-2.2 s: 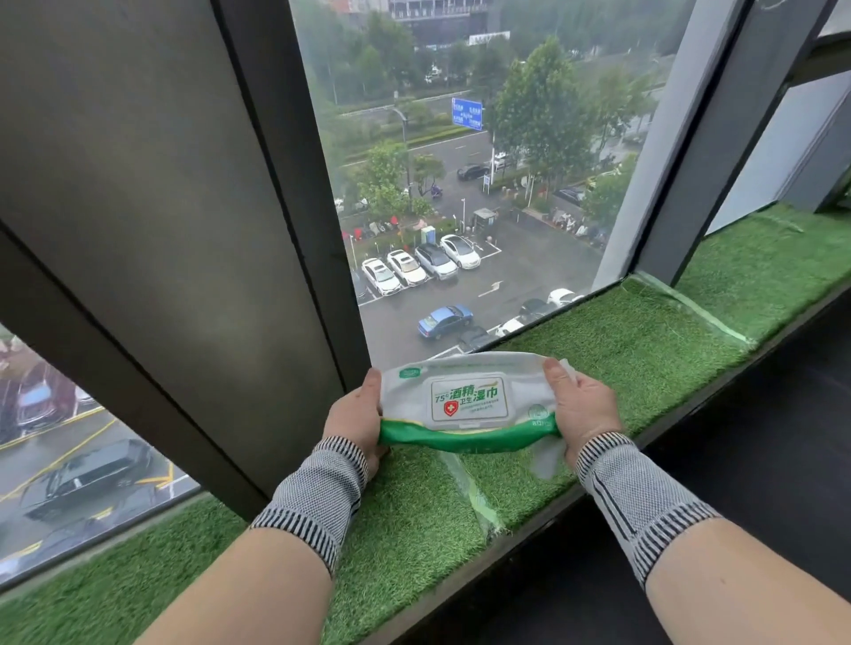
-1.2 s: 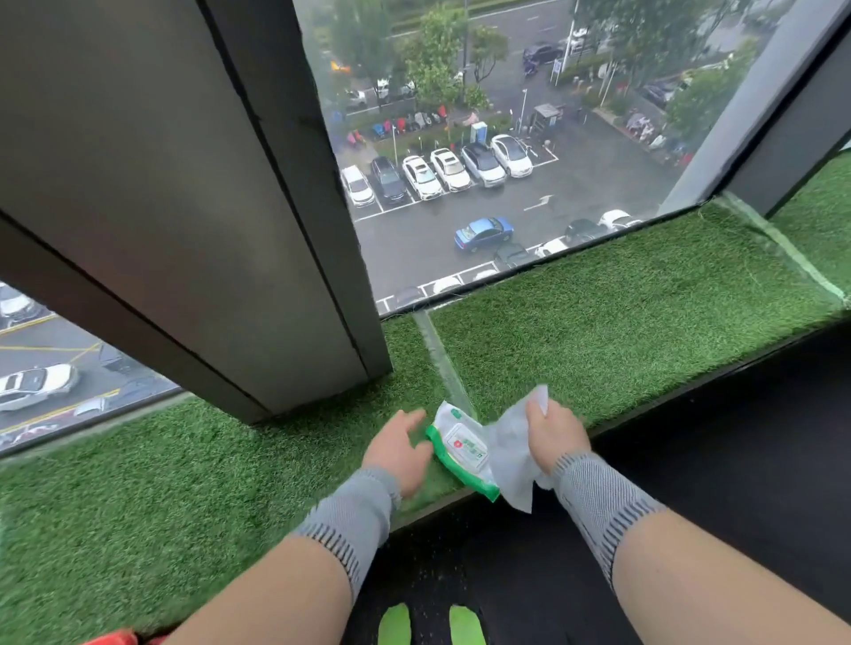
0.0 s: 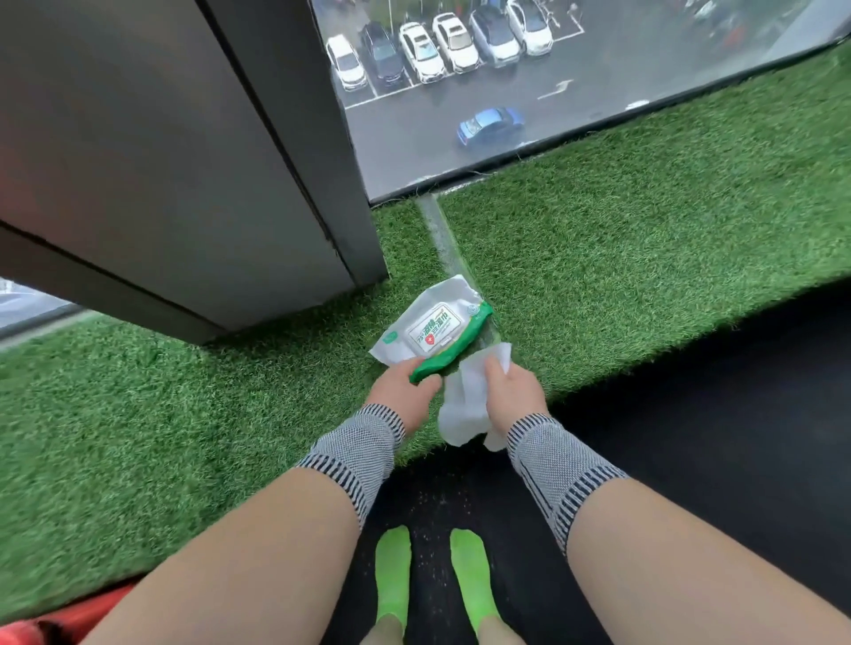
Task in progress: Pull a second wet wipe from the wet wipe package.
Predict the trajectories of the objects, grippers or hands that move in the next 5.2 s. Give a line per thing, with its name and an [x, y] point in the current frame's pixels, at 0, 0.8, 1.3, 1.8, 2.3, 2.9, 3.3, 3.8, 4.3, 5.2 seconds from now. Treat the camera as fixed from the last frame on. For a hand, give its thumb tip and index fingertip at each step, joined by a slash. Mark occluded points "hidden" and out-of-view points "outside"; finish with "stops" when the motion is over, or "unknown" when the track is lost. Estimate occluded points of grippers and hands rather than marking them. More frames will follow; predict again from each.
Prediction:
white wet wipe: [472, 395] outside hidden hidden hidden hidden hidden hidden hidden hidden
left hand: [435, 374]/[421, 352] [477, 571]/[441, 568] unknown
right hand: [492, 357]/[486, 385] [787, 596]/outside unknown

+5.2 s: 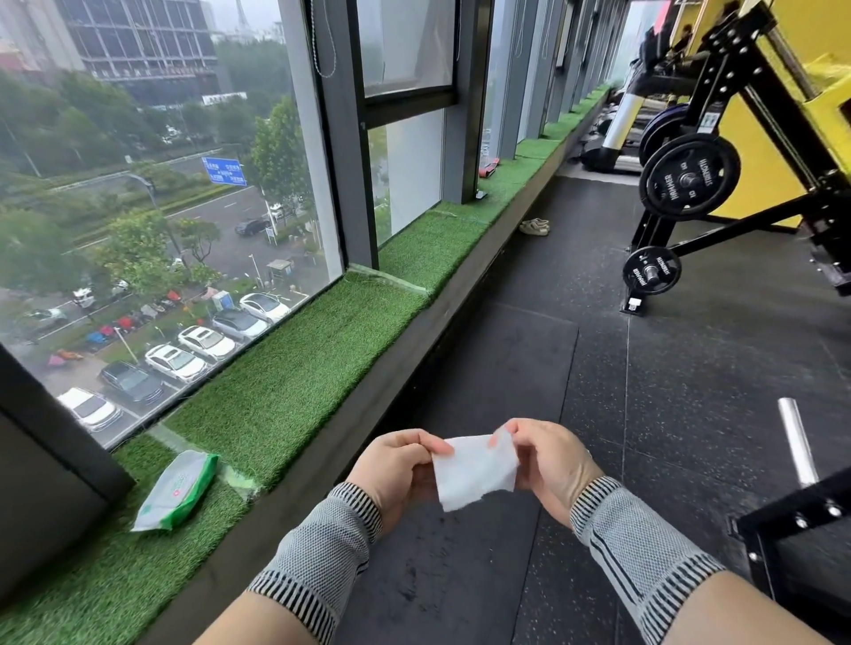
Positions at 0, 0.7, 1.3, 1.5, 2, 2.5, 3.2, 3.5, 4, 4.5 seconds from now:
white wet wipe: [475, 468] [463, 451] [464, 457] [463, 461] [483, 452] [577, 384] [622, 295] [629, 265] [642, 230] [615, 221]
left hand: [431, 460]/[448, 456] [455, 444]/[448, 445] [439, 452]/[443, 446] [432, 443]/[441, 442] [468, 440]/[465, 445] [561, 369]/[562, 380] [608, 297]/[611, 296] [618, 259]/[621, 264] [635, 227]/[633, 228] [607, 220]/[608, 218]
right hand: [504, 442]/[492, 445] [476, 430]/[454, 462] [483, 450]/[473, 439] [487, 452]/[474, 450] [505, 448]/[487, 431] [584, 380]/[581, 373] [628, 301]/[624, 291] [634, 263]/[630, 266] [643, 229]/[645, 231] [616, 217]/[612, 218]

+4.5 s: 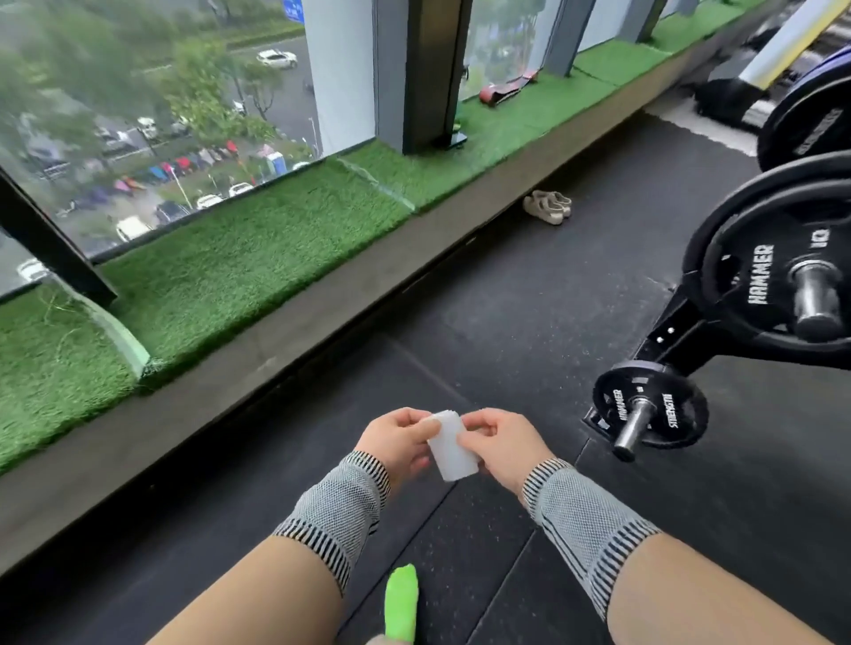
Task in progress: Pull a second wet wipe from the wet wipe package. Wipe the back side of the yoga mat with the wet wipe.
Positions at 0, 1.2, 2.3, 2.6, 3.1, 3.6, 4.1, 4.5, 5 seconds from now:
white wet wipe: [451, 446] [436, 358] [377, 341] [392, 356] [397, 371] [380, 360] [384, 345] [402, 359] [420, 386]
left hand: [438, 426]/[437, 424] [421, 365]/[407, 359] [399, 391]/[375, 370] stops
right hand: [458, 436]/[453, 426] [436, 356]/[433, 354] [383, 338]/[376, 338] [395, 351]/[389, 353] [401, 367]/[395, 371] [386, 356]/[379, 358] [390, 344]/[383, 343] [405, 355]/[399, 356] [429, 385]/[423, 389]

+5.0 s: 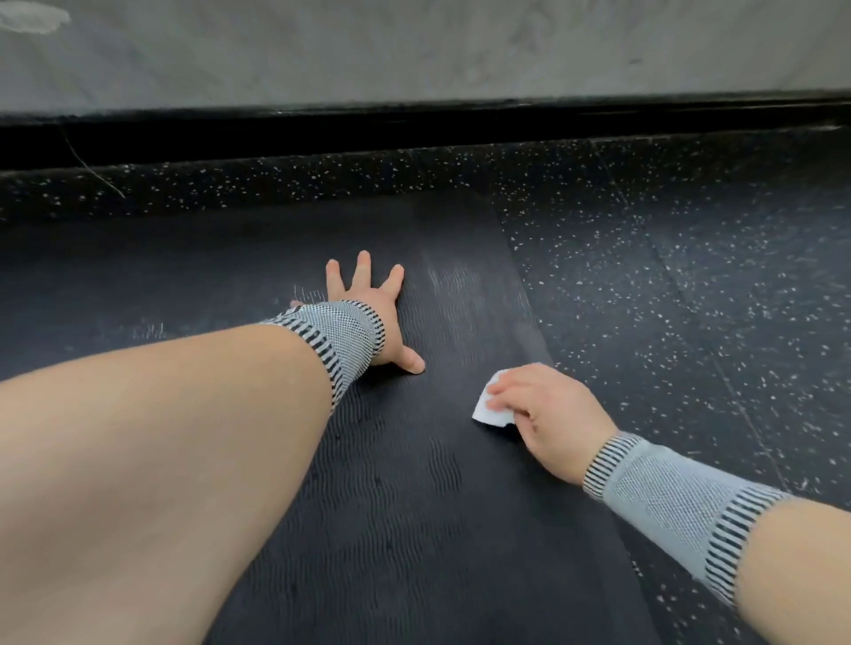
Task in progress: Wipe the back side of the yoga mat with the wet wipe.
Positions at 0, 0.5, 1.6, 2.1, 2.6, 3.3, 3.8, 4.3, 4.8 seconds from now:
white wet wipe: [495, 402] [506, 435] [553, 422] [479, 417] [511, 422] [547, 456] [572, 486] outside outside
left hand: [422, 369]/[394, 262] [417, 367]/[420, 317] [461, 458]/[454, 391] [470, 503]/[464, 424] [488, 554]/[491, 463] [496, 582]/[522, 499] [502, 617]/[524, 520] [495, 633]/[519, 529] outside/[480, 544]
right hand: [527, 422]/[499, 419] [536, 459]/[507, 457] [577, 448]/[550, 425] [499, 427]/[480, 410] [528, 422]/[516, 392] [573, 457]/[551, 436] [599, 485]/[574, 462] outside outside

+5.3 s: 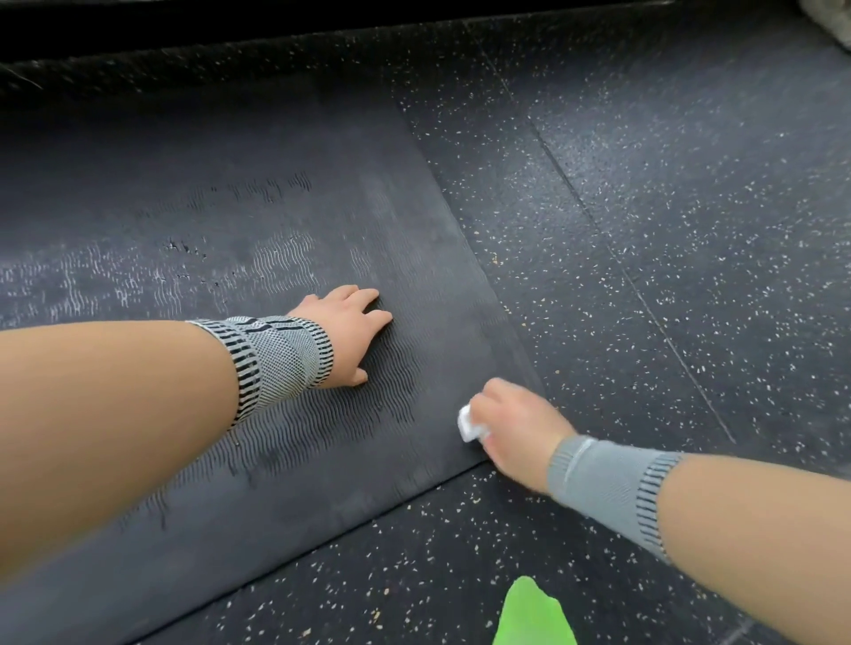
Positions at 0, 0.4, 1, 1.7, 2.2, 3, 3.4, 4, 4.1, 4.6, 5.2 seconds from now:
white wet wipe: [471, 423] [422, 350] [393, 360] [473, 402] [451, 329] [415, 364] [402, 302] [353, 168] [343, 143] [294, 71] [280, 75]
left hand: [366, 374]/[387, 307] [344, 370]/[363, 302] [335, 370]/[349, 301] [346, 353]/[346, 299] [344, 326]/[346, 294] [342, 302]/[337, 271] [316, 239]/[288, 189] [306, 230]/[257, 151] stops
right hand: [483, 425]/[462, 421] [429, 345]/[426, 337] [399, 355]/[399, 351] [481, 401]/[470, 394] [461, 329]/[456, 323] [431, 366]/[428, 364] [422, 311]/[415, 319] [360, 160]/[353, 166] [351, 136]/[344, 146] [304, 66]/[299, 62] [287, 66]/[280, 62]

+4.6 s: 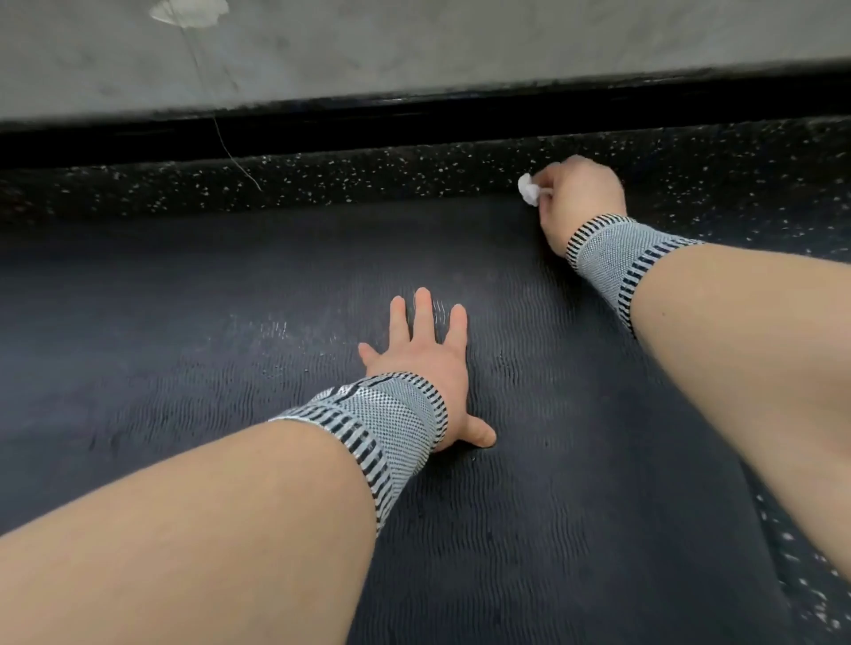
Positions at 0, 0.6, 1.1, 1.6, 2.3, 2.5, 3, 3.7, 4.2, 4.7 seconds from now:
white wet wipe: [531, 189] [510, 192] [501, 206] [497, 205] [511, 266] [526, 392] [557, 325] [546, 514] [553, 569] [555, 578]
left hand: [489, 438]/[455, 300] [487, 439]/[454, 301] [489, 438]/[455, 299] [489, 439]/[455, 300] [489, 440]/[455, 299] [490, 438]/[456, 299] [487, 438]/[455, 298] [489, 432]/[456, 306] [502, 490]/[485, 412] [522, 599]/[516, 478]
right hand: [547, 188]/[540, 177] [525, 185]/[515, 175] [512, 196]/[505, 189] [507, 194]/[499, 185] [526, 252]/[513, 244] [550, 394]/[543, 393] [575, 324]/[569, 317] [572, 524]/[558, 519] [573, 567]/[558, 556] [581, 582]/[568, 566]

